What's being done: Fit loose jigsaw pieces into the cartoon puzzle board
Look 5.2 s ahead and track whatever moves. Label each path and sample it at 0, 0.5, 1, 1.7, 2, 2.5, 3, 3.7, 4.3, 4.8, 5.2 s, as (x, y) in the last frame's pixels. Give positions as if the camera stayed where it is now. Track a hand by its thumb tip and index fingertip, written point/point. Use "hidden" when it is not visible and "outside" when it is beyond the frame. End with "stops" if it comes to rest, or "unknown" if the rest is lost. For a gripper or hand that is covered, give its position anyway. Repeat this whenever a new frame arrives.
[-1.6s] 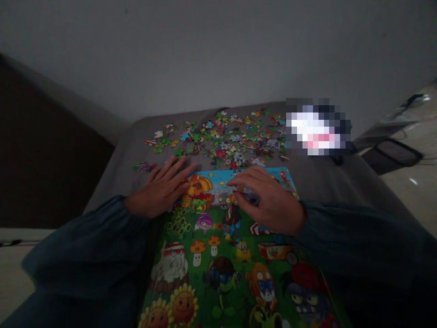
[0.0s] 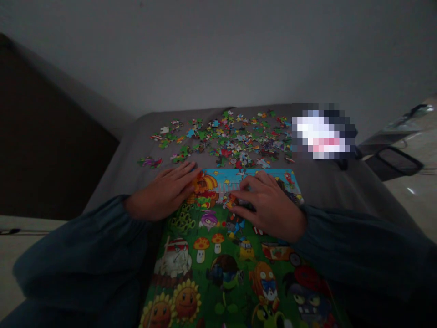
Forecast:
orange and red jigsaw piece: (231, 200) (216, 191) (210, 189) (210, 187) (212, 191) stops
left hand: (195, 184)/(200, 169) (198, 190)/(207, 176) stops
right hand: (232, 209)/(231, 198) (222, 208)/(214, 189) (216, 199)/(206, 183) (211, 205)/(208, 186) (216, 204)/(212, 192) (211, 209)/(211, 196) (220, 204)/(211, 195) (218, 207)/(213, 197) (221, 196)/(211, 190) (223, 192)/(206, 192) (216, 199)/(212, 190)

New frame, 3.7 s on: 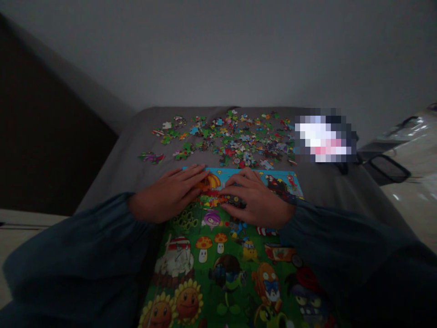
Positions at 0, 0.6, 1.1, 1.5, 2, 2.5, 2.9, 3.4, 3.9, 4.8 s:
right hand: (222, 206)/(216, 195) (224, 195)/(214, 188) (226, 191)/(209, 190) (220, 198)/(215, 189) (228, 201)/(206, 205) (220, 198)/(217, 189) (220, 196)/(218, 187) (220, 191)/(220, 184) stops

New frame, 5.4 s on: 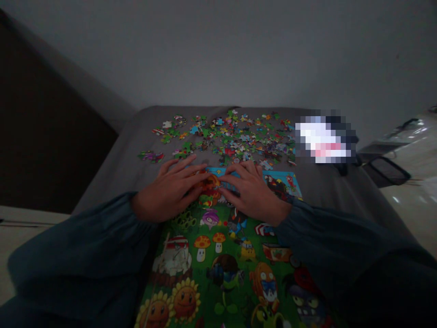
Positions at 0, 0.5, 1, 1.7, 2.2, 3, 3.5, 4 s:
left hand: (201, 188)/(212, 177) (201, 188)/(212, 176) (201, 187)/(212, 177) (202, 188)/(211, 177) (192, 176)/(201, 163) (194, 178)/(203, 166) (197, 181)/(205, 170) (201, 181)/(208, 170)
right hand: (220, 189)/(218, 182) (218, 207)/(216, 192) (224, 209)/(224, 198) (221, 207)/(223, 194) (223, 207)/(226, 197) (218, 193)/(220, 184) (217, 193)/(219, 185) (214, 195)/(213, 185)

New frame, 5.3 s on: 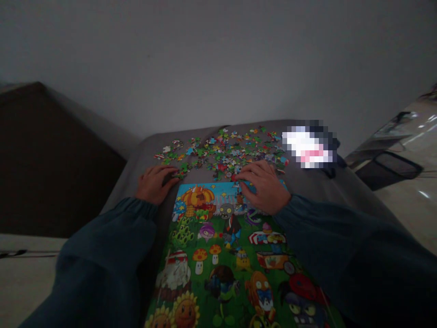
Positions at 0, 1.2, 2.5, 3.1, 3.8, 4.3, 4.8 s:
green jigsaw piece: (175, 174) (208, 217) (202, 217) stops
purple and green jigsaw piece: (150, 179) (150, 179) (150, 179) (150, 179) (144, 181) (147, 180) (204, 225)
left hand: (179, 177)/(178, 170) (206, 238)/(211, 224) (191, 192)/(193, 191) (153, 167)/(154, 166) (153, 182)/(157, 175) (153, 180)/(144, 170) (198, 226)/(211, 208)
right hand: (242, 183)/(235, 180) (240, 185)/(234, 185) (222, 251)/(217, 222) (222, 247)/(221, 230) (221, 246)/(224, 237) (220, 246)/(221, 236) (221, 244)/(226, 238)

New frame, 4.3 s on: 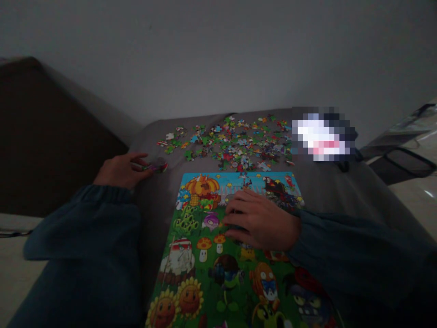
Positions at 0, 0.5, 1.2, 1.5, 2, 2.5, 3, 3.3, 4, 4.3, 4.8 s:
purple and green jigsaw piece: (150, 167) (208, 213) (210, 217) stops
left hand: (155, 167)/(146, 157) (203, 216)/(216, 198) (207, 223)/(218, 206) (209, 216)/(218, 201) (209, 211)/(218, 196) (210, 211)/(218, 187) (209, 209)/(217, 185) (209, 208)/(217, 185) (179, 168)/(182, 160) (174, 164)/(176, 157) (187, 140)/(187, 133)
right hand: (225, 235)/(225, 226) (226, 234)/(231, 228) (226, 233)/(229, 227) (226, 232)/(229, 220) (226, 235)/(226, 225) (224, 235)/(225, 225) (224, 237)/(223, 225) (223, 237)/(222, 225) (249, 174)/(244, 172) (245, 175)/(238, 166) (246, 173)/(240, 170)

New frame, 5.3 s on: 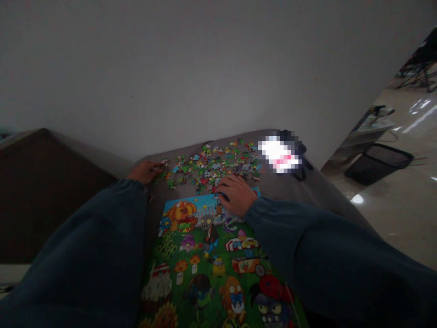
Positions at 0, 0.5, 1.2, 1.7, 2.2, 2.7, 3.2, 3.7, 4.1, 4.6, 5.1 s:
red and white striped jigsaw piece: (157, 169) (156, 173) (195, 218) (190, 228) (195, 229) (196, 231) (196, 234) (194, 234) hidden hidden hidden
left hand: (165, 169)/(163, 169) (165, 171)/(160, 173) (195, 220)/(197, 215) (197, 234)/(194, 221) (198, 231)/(200, 225) (198, 232)/(199, 231) (200, 230)/(197, 235) (195, 229)/(195, 238) (192, 226)/(193, 237) (194, 223)/(197, 226) (195, 225)/(200, 221)
right hand: (219, 195)/(216, 194) (220, 196)/(215, 195) (199, 225)/(196, 215) (195, 242)/(193, 232) (198, 240)/(199, 237) (201, 241)/(203, 240) (201, 240)/(200, 239) (200, 239)/(201, 241) (244, 172)/(239, 168) (227, 187)/(222, 177) (230, 183)/(227, 173)

